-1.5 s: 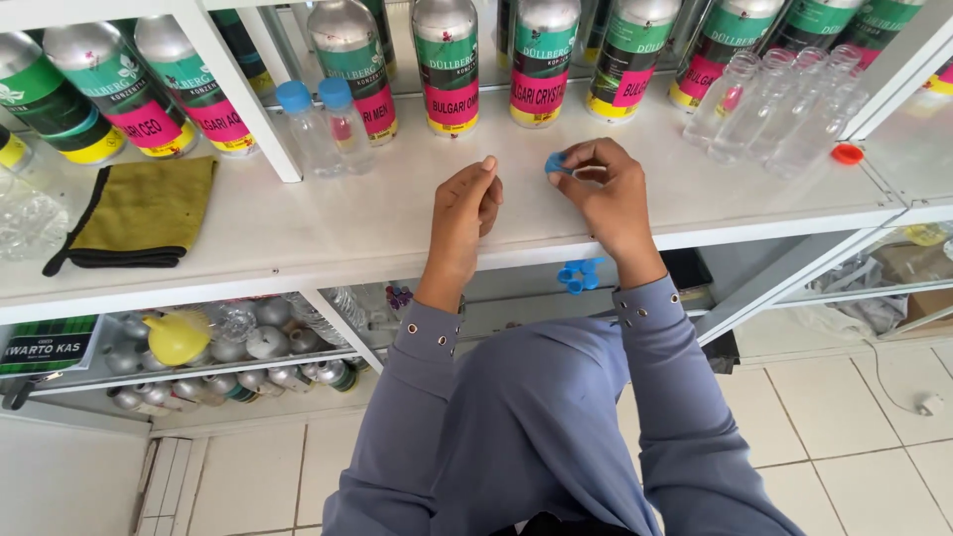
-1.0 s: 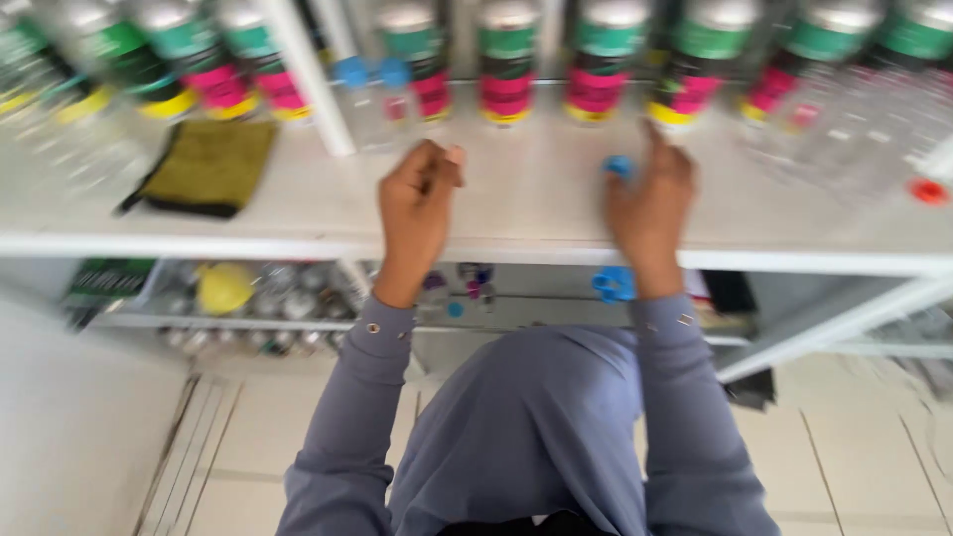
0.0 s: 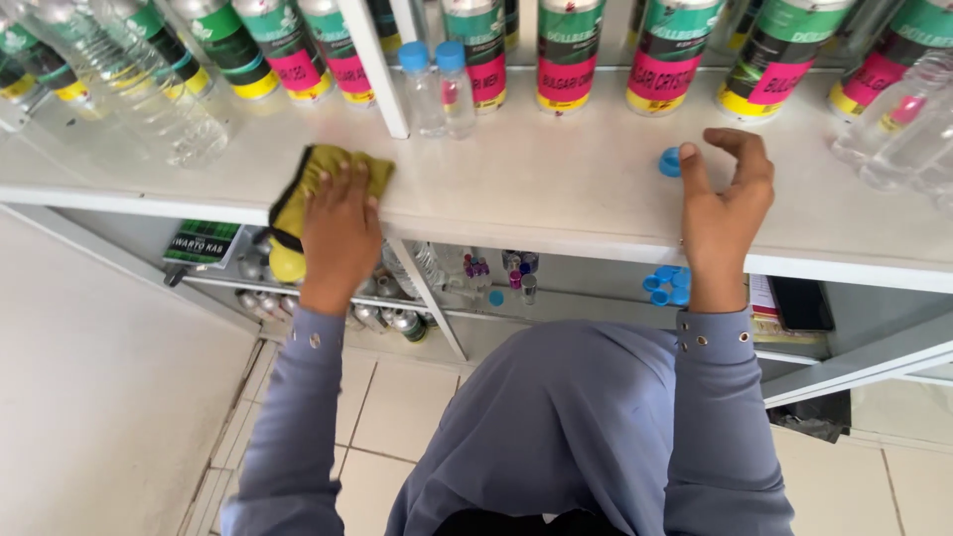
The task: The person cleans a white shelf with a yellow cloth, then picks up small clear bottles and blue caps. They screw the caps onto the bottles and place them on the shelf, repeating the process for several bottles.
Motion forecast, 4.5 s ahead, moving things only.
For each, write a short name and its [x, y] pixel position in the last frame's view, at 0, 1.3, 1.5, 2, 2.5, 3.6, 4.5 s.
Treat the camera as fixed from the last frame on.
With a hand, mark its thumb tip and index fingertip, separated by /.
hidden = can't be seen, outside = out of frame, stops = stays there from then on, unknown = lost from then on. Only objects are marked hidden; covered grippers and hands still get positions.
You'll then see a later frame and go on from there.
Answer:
yellow cloth with black trim: [328, 194] [523, 204] [568, 175] [628, 202] [372, 206] [284, 155] [284, 155]
blue bottle cap: [672, 161] [672, 161] [680, 162] [754, 161] [669, 165] [681, 166] [684, 167]
left hand: [374, 203]/[365, 165] [547, 234]/[568, 217] [606, 216]/[625, 172] [661, 251]/[686, 212] [442, 224]/[420, 179] [488, 131]/[489, 181] [457, 112]/[463, 168]
right hand: [688, 152]/[710, 140] [692, 153]/[692, 156] [677, 173]/[680, 144] [731, 171]/[756, 145] [650, 165]/[667, 155] [663, 158]/[682, 170] outside

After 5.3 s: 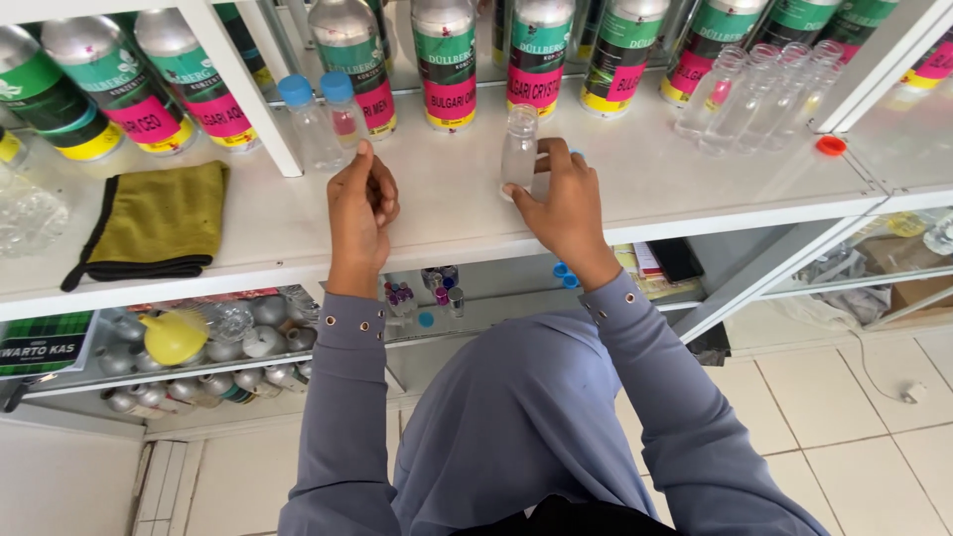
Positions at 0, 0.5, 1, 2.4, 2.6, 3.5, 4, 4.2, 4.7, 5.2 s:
blue bottle cap: [576, 158] [561, 159] [574, 142] [528, 120] [526, 128] [525, 125] [524, 119] [522, 115] [499, 117] [382, 85]
small clear bottle: [518, 155] [502, 143] [509, 132] [521, 166] [522, 167] [519, 165] [517, 163] [516, 159] [498, 160] [390, 127]
left hand: [361, 142]/[380, 194] [399, 148]/[409, 188] [525, 167]/[487, 83] [520, 197]/[520, 147] [521, 197]/[519, 146] [517, 190]/[512, 140] [518, 191]/[517, 144] [519, 188]/[513, 147] [251, 173]/[240, 167] [250, 176]/[257, 193]
right hand: [511, 189]/[536, 151] [549, 169]/[561, 117] [574, 156]/[569, 124] [514, 125]/[514, 103] [528, 121]/[513, 110] [540, 109]/[524, 123] [518, 137]/[518, 100] [522, 153]/[527, 119] [491, 172]/[508, 144] [384, 141]/[401, 112]

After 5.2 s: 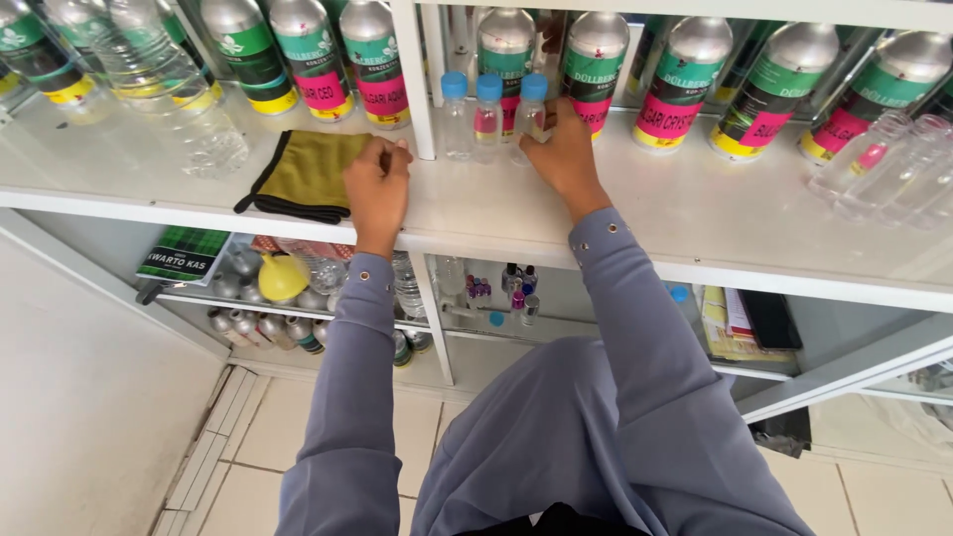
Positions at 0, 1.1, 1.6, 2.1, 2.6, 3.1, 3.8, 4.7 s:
yellow cloth with black trim: [310, 174] [310, 174] [310, 174] [310, 174] [310, 174] [310, 174] [310, 174] [286, 166]
blue bottle cap: hidden hidden hidden hidden hidden [651, 309] [702, 190] [744, 200]
left hand: [401, 143]/[402, 159] [401, 140]/[406, 166] [403, 139]/[407, 166] [383, 145]/[391, 164] [344, 179]/[365, 186] [360, 162]/[376, 178] [390, 137]/[397, 164] [370, 132]/[364, 141]
right hand: [518, 139]/[541, 116] [514, 152]/[525, 126] [515, 151]/[526, 123] [578, 173]/[593, 173] [685, 362]/[690, 362] [647, 316]/[655, 311] [696, 213]/[705, 210] [738, 202]/[750, 205]

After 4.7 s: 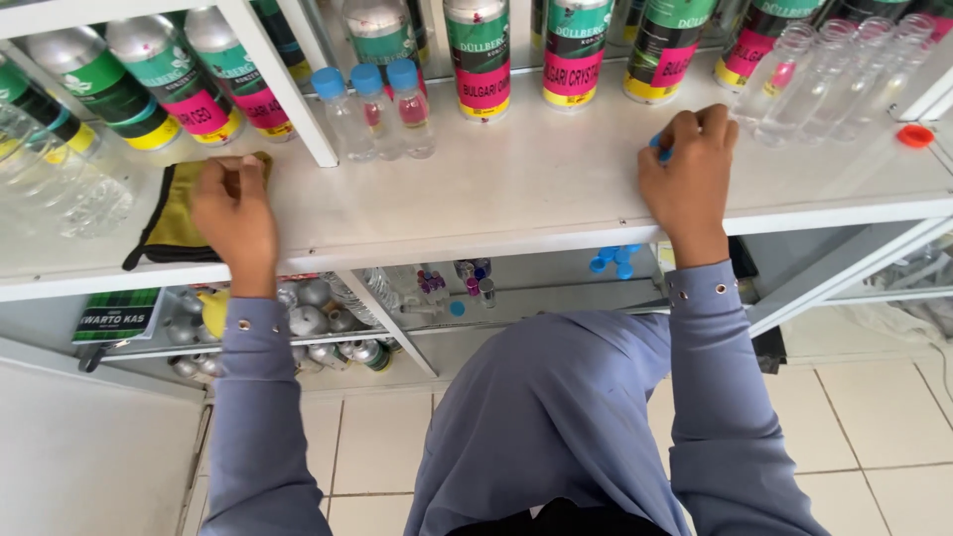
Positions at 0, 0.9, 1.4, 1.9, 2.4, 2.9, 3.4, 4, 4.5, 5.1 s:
yellow cloth with black trim: [186, 211] [489, 221] [561, 162] [562, 241] [563, 170] [616, 219] [250, 258] [183, 210] [204, 205] [207, 202]
blue bottle cap: [660, 147] [679, 131] [694, 134] [704, 140] [736, 137] [738, 137] [722, 138] [653, 147] [627, 166] [634, 159]
small clear bottle: [797, 92] [797, 92] [797, 92] [797, 92] [797, 92] [797, 92] [797, 92] [797, 92] [797, 92] [824, 89]
left hand: [251, 161]/[249, 171] [500, 253]/[513, 217] [586, 160]/[587, 133] [567, 254]/[571, 227] [595, 190]/[586, 141] [641, 247]/[653, 191] [290, 229]/[256, 206] [222, 163]/[167, 163] [221, 152]/[190, 164] [190, 162]/[195, 165]
right hand: [655, 150]/[666, 151] [685, 139]/[693, 139] [708, 138]/[714, 140] [716, 138]/[723, 140] [750, 144]/[755, 141] [751, 144]/[759, 148] [732, 151]/[738, 149] [654, 167]/[659, 160] [623, 175]/[642, 115] [787, 105]/[862, 56]

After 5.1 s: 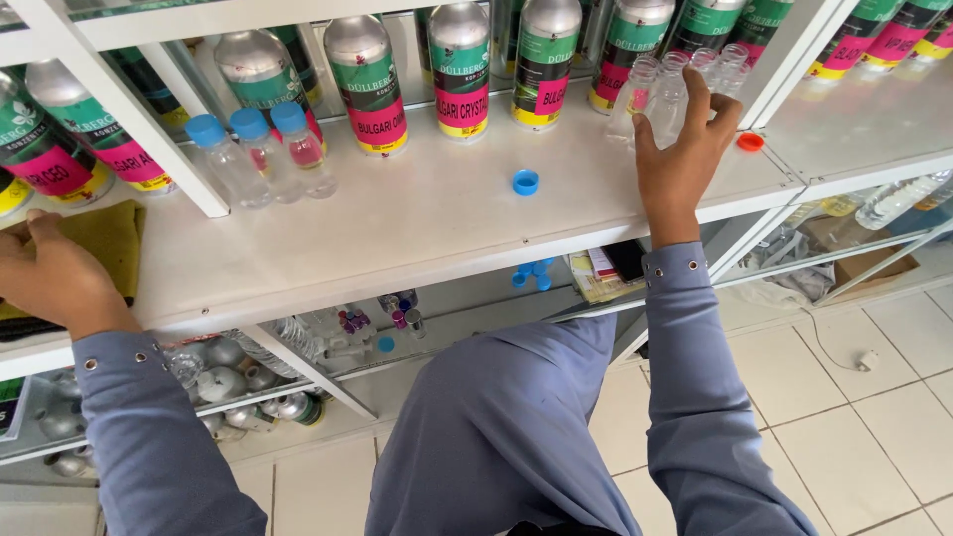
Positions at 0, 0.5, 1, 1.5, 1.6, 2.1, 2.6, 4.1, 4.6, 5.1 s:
blue bottle cap: [524, 182] [524, 182] [524, 182] [511, 173] [505, 174] [504, 139] [503, 94] [464, 142] [464, 130] [442, 134]
small clear bottle: [666, 107] [633, 119] [474, 162] [459, 161] [459, 161] [462, 153] [471, 159] [463, 179] [462, 173] [436, 180]
left hand: [43, 223]/[51, 226] [37, 223]/[52, 231] [31, 226]/[37, 231] [98, 203]/[80, 206] [248, 192]/[224, 186] [492, 187]/[432, 119] [484, 199]/[459, 153] [486, 195]/[460, 162] [487, 193]/[456, 161] [445, 218]/[398, 183]
right hand: [639, 122]/[684, 79] [616, 119]/[657, 88] [471, 162]/[493, 99] [506, 166]/[526, 111] [502, 171]/[527, 112] [524, 134]/[518, 113] [495, 99]/[522, 89] [461, 132]/[450, 124] [448, 139]/[456, 102] [440, 188]/[448, 163]

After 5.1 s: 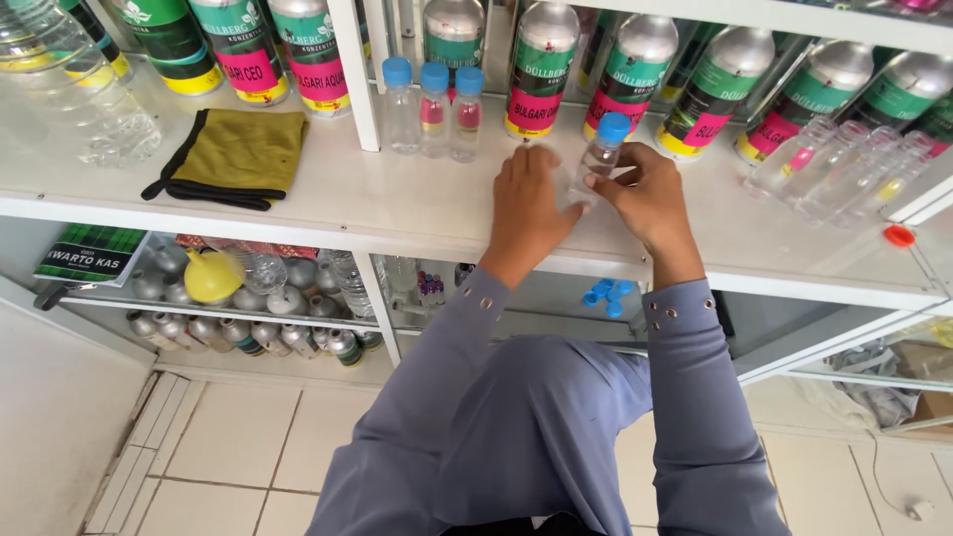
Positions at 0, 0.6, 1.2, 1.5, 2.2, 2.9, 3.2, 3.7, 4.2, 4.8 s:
blue bottle cap: [612, 128] [509, 79] [501, 74] [501, 72] [518, 65] stops
small clear bottle: [594, 170] [502, 122] [495, 119] [493, 118] [525, 120] stops
blue bottle cap: hidden hidden hidden hidden hidden hidden hidden hidden [644, 293] [652, 149]
left hand: [587, 209]/[557, 163] [515, 275]/[509, 230] [517, 275]/[510, 231] [517, 275]/[509, 230] [520, 269]/[507, 228] [537, 260]/[505, 217] [536, 260]/[502, 218] [530, 263]/[502, 225] [532, 260]/[507, 223] [530, 263]/[513, 224]
right hand: [590, 179]/[603, 158] [496, 133]/[514, 108] [495, 136]/[507, 104] [492, 135]/[506, 105] [494, 124]/[538, 84] [658, 305]/[645, 317] [610, 296]/[616, 297] [592, 298]/[595, 295] [634, 301]/[641, 299] [635, 165]/[686, 124]

